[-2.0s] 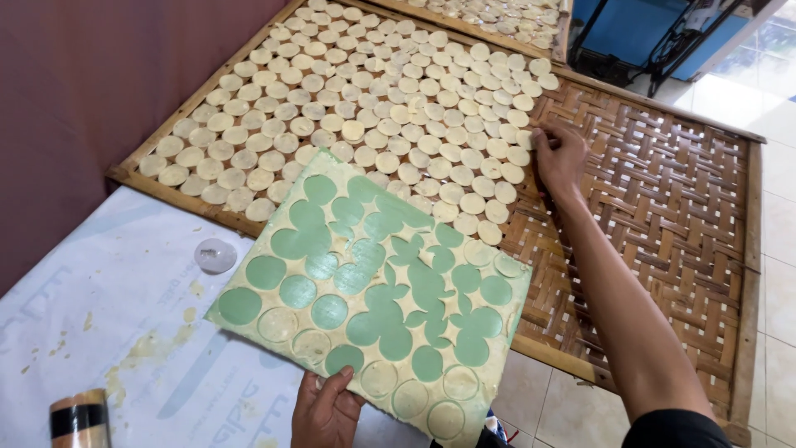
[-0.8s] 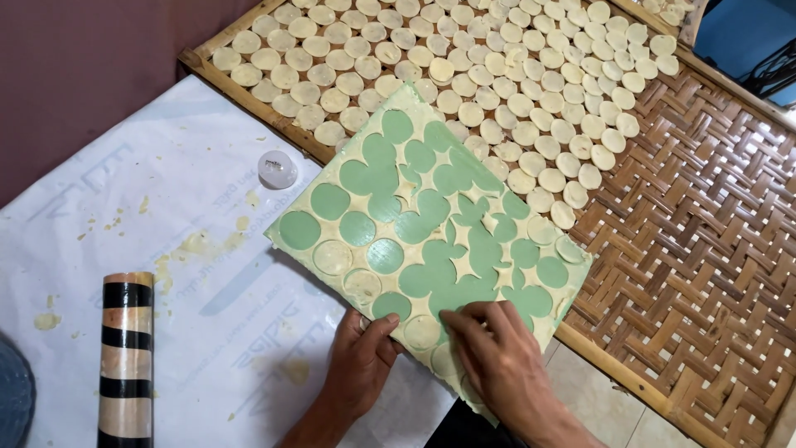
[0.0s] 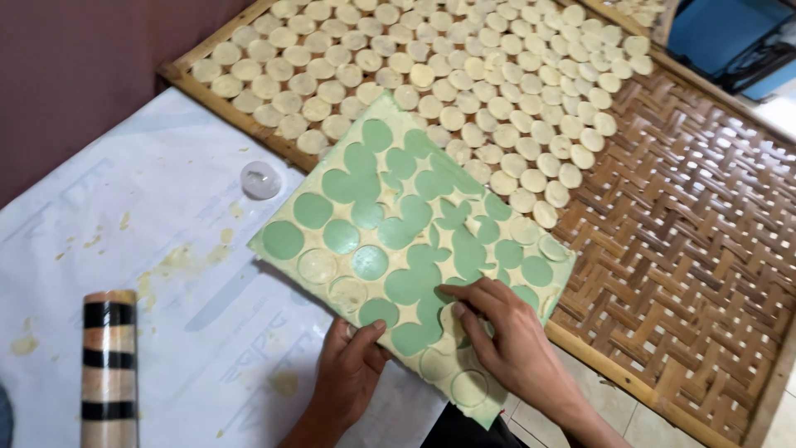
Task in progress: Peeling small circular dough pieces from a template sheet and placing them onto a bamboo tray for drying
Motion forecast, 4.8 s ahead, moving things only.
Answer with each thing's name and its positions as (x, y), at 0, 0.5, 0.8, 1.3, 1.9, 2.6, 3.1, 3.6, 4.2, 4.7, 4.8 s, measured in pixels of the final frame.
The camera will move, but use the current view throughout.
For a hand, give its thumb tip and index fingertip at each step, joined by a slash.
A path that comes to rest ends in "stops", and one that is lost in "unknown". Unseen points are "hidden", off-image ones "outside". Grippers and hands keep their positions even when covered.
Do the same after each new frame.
green board with cut dough sheet: (410, 249) (410, 252) (401, 255) (409, 248) (414, 247) (410, 247) (401, 237) (442, 220) (450, 230) (450, 200) (439, 178)
round dough piece: (453, 321) (601, 135) (625, 105) (617, 101) (617, 101) (617, 101) (617, 101) (617, 101) hidden hidden hidden
round dough piece: hidden (485, 359) (480, 361) (487, 354) (491, 355) (494, 351) (497, 340) (548, 267) (619, 83) (627, 72) (636, 73)
round dough piece: (469, 388) (462, 388) (461, 379) (466, 381) (474, 388) (475, 384) (472, 372) (497, 350) (496, 351) (505, 328) (502, 310)
round dough piece: (437, 365) (430, 365) (425, 363) (432, 361) (442, 366) (439, 360) (435, 351) (461, 325) (461, 335) (469, 306) (464, 290)
round dough piece: (347, 292) (345, 290) (337, 293) (342, 288) (349, 296) (345, 291) (339, 281) (377, 248) (381, 260) (379, 235) (371, 224)
round dough piece: (316, 265) (316, 260) (308, 265) (313, 260) (318, 269) (314, 264) (307, 254) (351, 219) (355, 231) (352, 209) (342, 197)
left hand: (380, 327)/(384, 302) (372, 329)/(370, 291) (366, 333)/(361, 291) (373, 326)/(370, 289) (380, 331)/(383, 309) (376, 324)/(378, 300) (374, 318)/(373, 284) (406, 288)/(402, 250) (407, 298)/(404, 267) (410, 275)/(407, 242) (405, 260)/(404, 228)
right hand: (463, 312)/(444, 296) (603, 135)/(603, 135) (625, 106)/(629, 103) (633, 97)/(640, 89) (463, 317)/(451, 301) (500, 351)/(504, 348) (496, 340)/(501, 329) (551, 273)/(546, 267) (623, 81)/(626, 73) (635, 74)/(642, 63) (627, 101)/(636, 89)

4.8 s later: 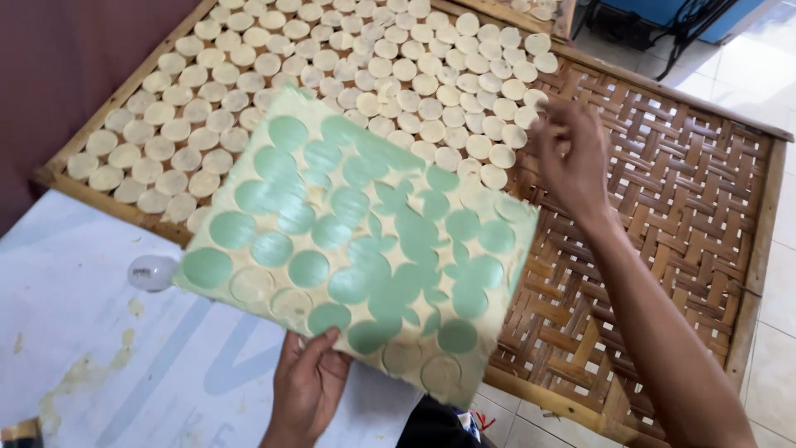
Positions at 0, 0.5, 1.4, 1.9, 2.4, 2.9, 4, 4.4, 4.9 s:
green board with cut dough sheet: (358, 239) (345, 226) (358, 226) (368, 238) (381, 238) (370, 233) (376, 231) stops
round dough piece: (440, 375) (439, 353) (443, 345) (537, 93) (534, 105) stops
round dough piece: (402, 356) (403, 342) (402, 337) (409, 336) (406, 344) (399, 348) (397, 355) (411, 324) (436, 294)
round dough piece: (291, 305) (294, 292) (303, 286) (313, 285) stops
round dough piece: (252, 285) (253, 275) (268, 267) (276, 265) (280, 265) (278, 268) (284, 265) stops
left hand: (333, 338)/(330, 299) (336, 319)/(330, 290) (341, 316)/(337, 287) (349, 317)/(343, 283) (353, 318)/(351, 280) (351, 319)/(350, 296) (355, 318)/(350, 307) (354, 320)/(351, 298) (355, 317)/(351, 297)
right hand: (532, 130)/(539, 117) (452, 353)/(444, 332) (463, 334)/(454, 326) (542, 94)/(544, 88) (555, 88)/(566, 73) (425, 349)/(421, 331) (417, 344)/(417, 335) (438, 315)/(436, 311) (445, 308)/(445, 298)

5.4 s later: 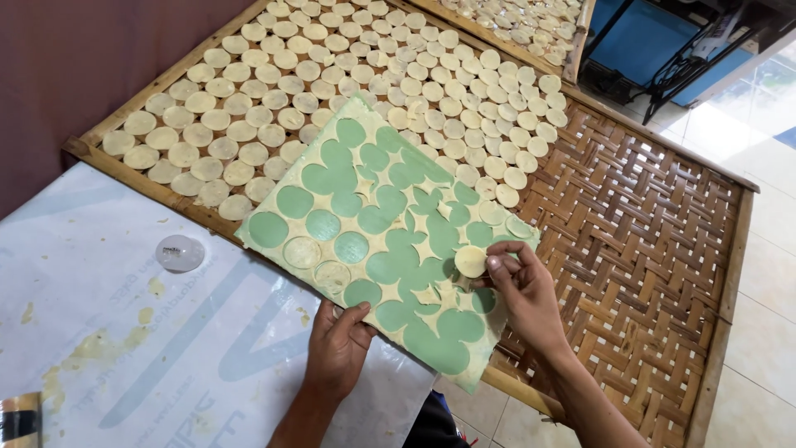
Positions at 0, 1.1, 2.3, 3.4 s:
green board with cut dough sheet: (388, 236) (396, 236) (404, 256) (400, 264)
round dough piece: (470, 261) (577, 99) (555, 137) (555, 137)
round dough piece: (332, 276) (337, 271) (345, 283) (374, 266)
left hand: (364, 310)/(359, 284) (369, 304)/(367, 273) (373, 323)/(372, 291) (371, 327)/(370, 295)
right hand: (491, 264)/(486, 249) (591, 96)/(595, 95) (357, 298)/(357, 276) (388, 275)/(391, 265)

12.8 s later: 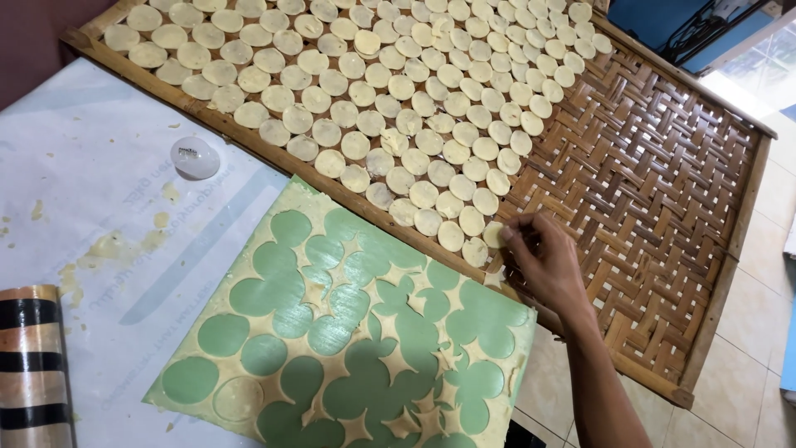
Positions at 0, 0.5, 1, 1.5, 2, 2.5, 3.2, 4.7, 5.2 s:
green board with cut dough sheet: hidden hidden (363, 347) (381, 328) (384, 332) (379, 329) (391, 327) hidden hidden
round dough piece: hidden hidden (251, 405) (288, 377) (302, 385) (300, 384) (279, 415) (510, 188) (509, 194)
right hand: (501, 237)/(506, 232) (511, 223)/(519, 206) (505, 287)/(504, 270) (304, 418)/(284, 379) (294, 435)/(311, 418) (283, 431)/(293, 400) (301, 426)/(302, 411) (516, 184)/(515, 174) (517, 187)/(516, 183)

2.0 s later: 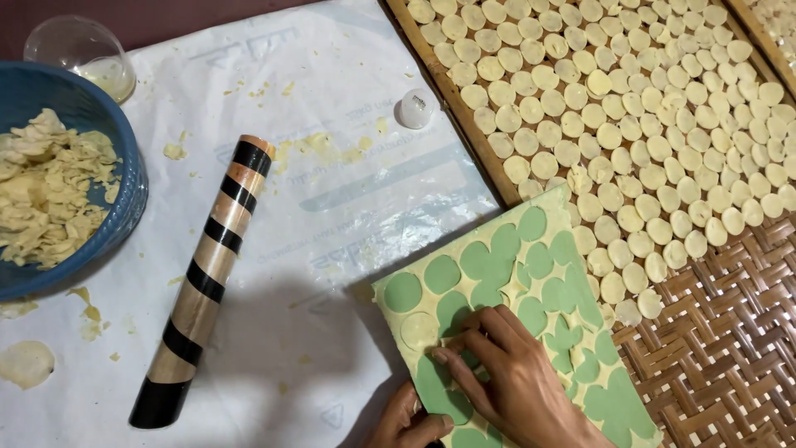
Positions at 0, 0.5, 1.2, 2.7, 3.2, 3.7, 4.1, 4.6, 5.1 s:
green board with cut dough sheet: (516, 330) (517, 324) (518, 331) hidden hidden (493, 334) (522, 327) (475, 304) (388, 277)
round dough piece: (419, 330) (422, 327) (431, 334) (701, 277) (696, 281) (687, 289) stops
right hand: (439, 357)/(451, 354) (430, 349)/(446, 330) (452, 353)/(456, 342) (711, 276)/(716, 267) (710, 279)/(711, 275) (678, 285)/(696, 265) (464, 321)/(458, 283) (573, 267)/(564, 250) (471, 134)/(444, 92)

